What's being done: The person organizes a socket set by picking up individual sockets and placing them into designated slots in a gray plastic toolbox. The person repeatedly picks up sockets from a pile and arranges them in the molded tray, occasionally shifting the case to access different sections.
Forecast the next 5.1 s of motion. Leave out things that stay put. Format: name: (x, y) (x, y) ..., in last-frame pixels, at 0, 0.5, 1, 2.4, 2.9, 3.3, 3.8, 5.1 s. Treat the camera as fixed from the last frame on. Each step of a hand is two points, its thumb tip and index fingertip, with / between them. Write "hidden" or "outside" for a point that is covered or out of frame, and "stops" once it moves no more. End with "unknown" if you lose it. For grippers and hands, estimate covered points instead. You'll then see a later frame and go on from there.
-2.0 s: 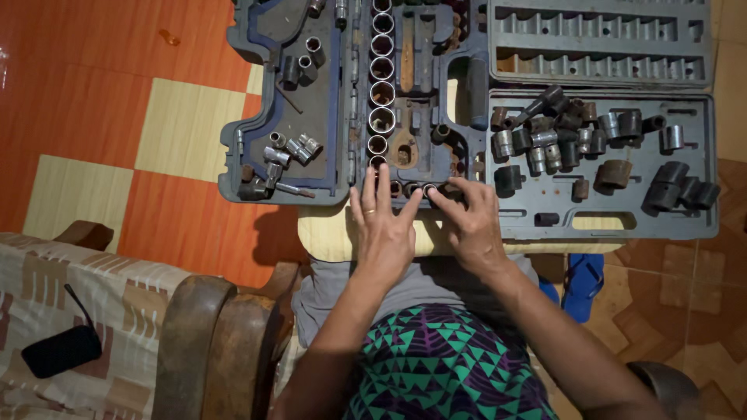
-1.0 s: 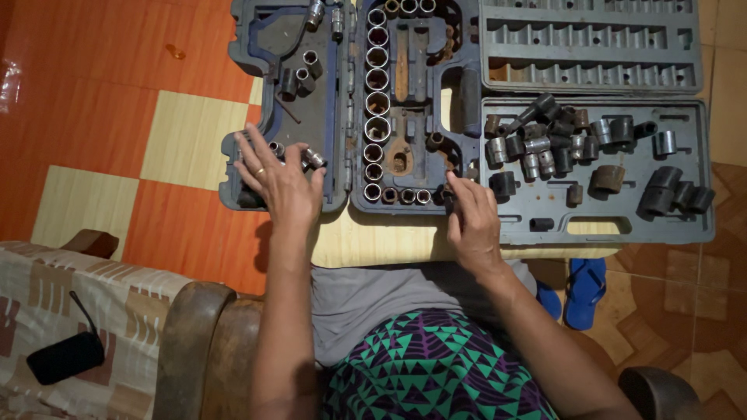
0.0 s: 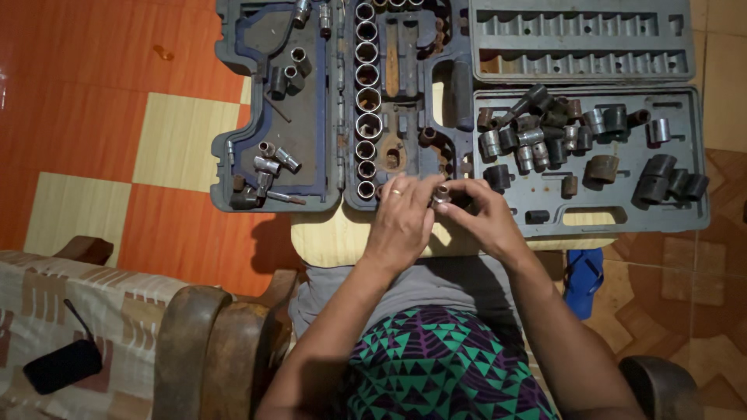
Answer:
small chrome socket: (441, 196) (457, 185) (439, 189) stops
chrome socket: (287, 160) (287, 160) (287, 160) (287, 160) (288, 158) (313, 163) (422, 187) (463, 180)
left hand: (430, 206)/(437, 176) (421, 212)/(417, 185) (420, 209)/(419, 189) (308, 173)/(289, 179) (305, 164)/(292, 176) (316, 176)/(308, 184) (414, 200)/(400, 196) (414, 209)/(391, 173)
right hand: (442, 209)/(443, 188) (456, 194)/(460, 175) (441, 199)/(441, 181) (464, 202)/(449, 177) (463, 202)/(449, 176) (464, 199)/(450, 175) (451, 201)/(442, 178) (457, 192)/(462, 172)

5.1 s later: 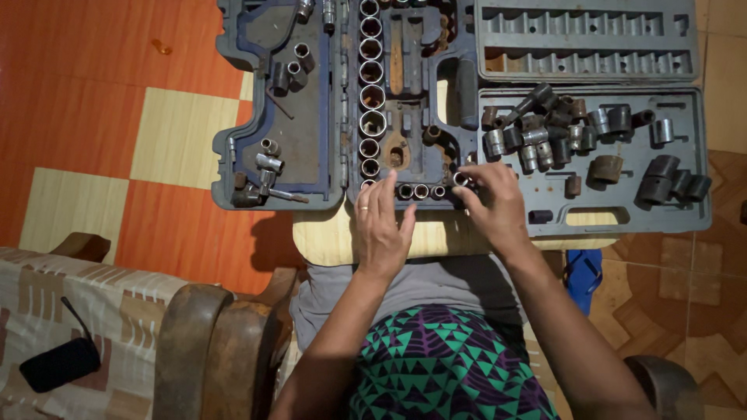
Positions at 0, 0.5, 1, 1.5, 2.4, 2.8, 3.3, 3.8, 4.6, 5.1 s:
tarnished steel socket: (268, 146) (268, 146) (268, 146) (268, 146) (268, 146) (268, 146) (268, 147) (396, 181) (454, 149) (447, 139)
left hand: (413, 207)/(390, 172) (412, 208)/(390, 171) (405, 205)/(385, 174) (393, 208)/(378, 177) (294, 198)/(261, 178) (274, 163)/(249, 147) (271, 148)/(262, 139) (379, 183)/(389, 173) (420, 215)/(418, 193) (419, 215)/(418, 192)
right hand: (456, 191)/(461, 171) (467, 193)/(454, 172) (469, 190)/(455, 172) (452, 194)/(454, 173) (451, 193)/(454, 174) (451, 193)/(456, 170) (455, 191)/(458, 166) (435, 209)/(440, 171) (457, 159)/(466, 143) (448, 150)/(453, 124)

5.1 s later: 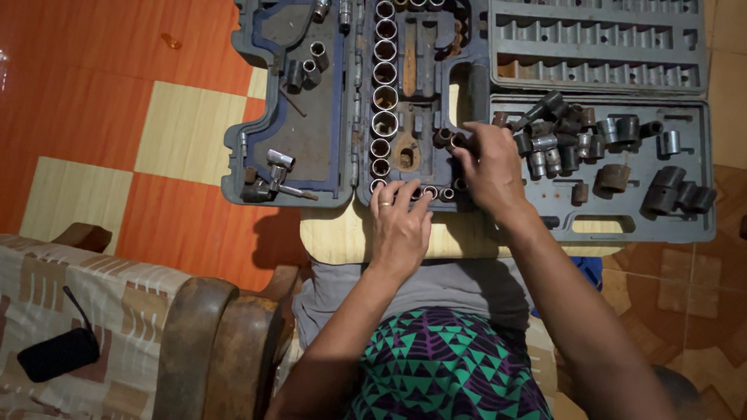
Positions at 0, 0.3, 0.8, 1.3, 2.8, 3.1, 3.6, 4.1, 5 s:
tarnished steel socket: (459, 141) (455, 142) (456, 143) (454, 144) (479, 84) (477, 18) (447, 2) outside (483, 99)
left hand: (429, 216)/(428, 193) (427, 215)/(428, 193) (427, 215)/(429, 193) (427, 215)/(428, 193) (427, 83)/(429, 80) (432, 75)/(429, 78) (435, 78)/(427, 67) (435, 76)/(428, 63) (322, 32)/(305, 26)
right hand: (459, 152)/(466, 126) (484, 163)/(466, 147) (479, 178)/(458, 149) (484, 167)/(470, 128) (474, 95)/(476, 81) (469, 31)/(475, 11) (442, 13)/outside (439, 5)/outside (488, 108)/(499, 94)

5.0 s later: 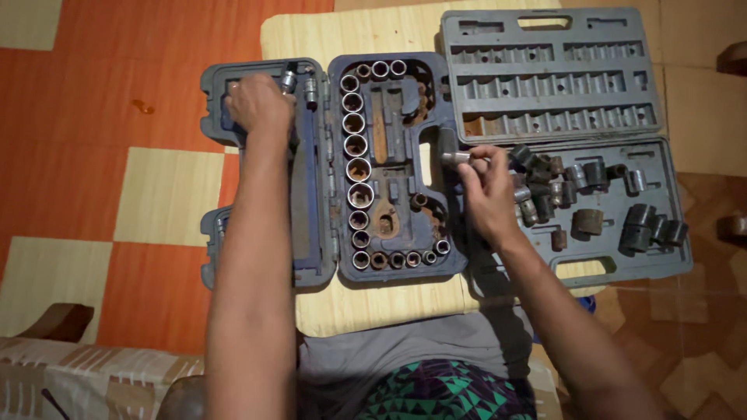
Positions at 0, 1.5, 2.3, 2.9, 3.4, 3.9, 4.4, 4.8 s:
shiny banded chrome socket: (288, 82) (382, 55) (400, 58) (412, 60) stops
left hand: (290, 100)/(272, 96) (384, 67)/(365, 32) (406, 61)/(410, 54) (402, 67)/(404, 60) (279, 67)/(281, 43) (218, 82)/(216, 69) (218, 99)/(214, 95) (294, 129)/(283, 116)

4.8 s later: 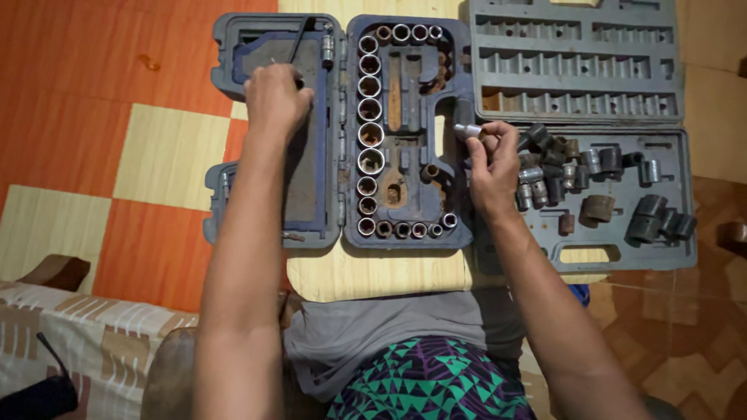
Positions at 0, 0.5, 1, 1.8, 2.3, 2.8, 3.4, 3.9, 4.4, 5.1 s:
tarnished steel socket: (468, 132) (468, 130) (469, 131) (472, 131) (471, 126) (472, 123) (474, 123) (477, 123) (478, 124) (472, 153)
dull steel socket: (303, 74) (307, 46) (383, 56) (436, 40) (449, 36) stops
left hand: (308, 91)/(298, 76) (285, 44)/(313, 39) (372, 57)/(376, 38) (434, 35)/(426, 15) (448, 50)/(450, 30) (451, 46)/(454, 28) (452, 42)/(449, 26) (429, 35)/outside (441, 67)/(443, 24) (415, 166)/(420, 147)
right hand: (472, 140)/(484, 128) (473, 139)/(486, 128) (472, 141)/(484, 131) (473, 143)/(486, 131) (472, 140)/(487, 126) (473, 137)/(488, 123) (475, 138)/(489, 124) (477, 137)/(491, 123) (480, 138)/(492, 126) (477, 165)/(485, 151)

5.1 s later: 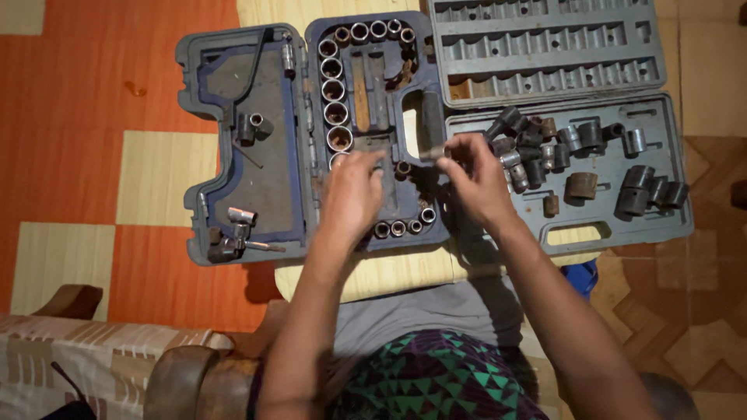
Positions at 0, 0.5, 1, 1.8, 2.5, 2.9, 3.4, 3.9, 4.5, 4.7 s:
tarnished steel socket: (434, 153) (422, 175) (414, 170) (409, 189) stops
slim steel socket: (259, 124) (259, 124) (259, 124) (259, 124) (254, 134) (254, 139) (355, 178) (430, 220) (436, 197) (425, 195)
left hand: (379, 172)/(383, 153) (381, 220)/(383, 189) (381, 227)/(382, 196) (267, 233)/(227, 218) (265, 142)/(246, 129) (262, 139)/(245, 133) (343, 182)/(354, 171) (415, 230)/(413, 217) (407, 239)/(400, 226) (406, 237)/(401, 225)
right hand: (444, 163)/(450, 148) (424, 186)/(431, 165) (426, 180)/(418, 159) (423, 220)/(405, 195) (432, 216)/(421, 196) (435, 214)/(424, 192) (436, 197)/(424, 180) (430, 238)/(426, 220) (441, 202)/(443, 182) (425, 202)/(433, 186)

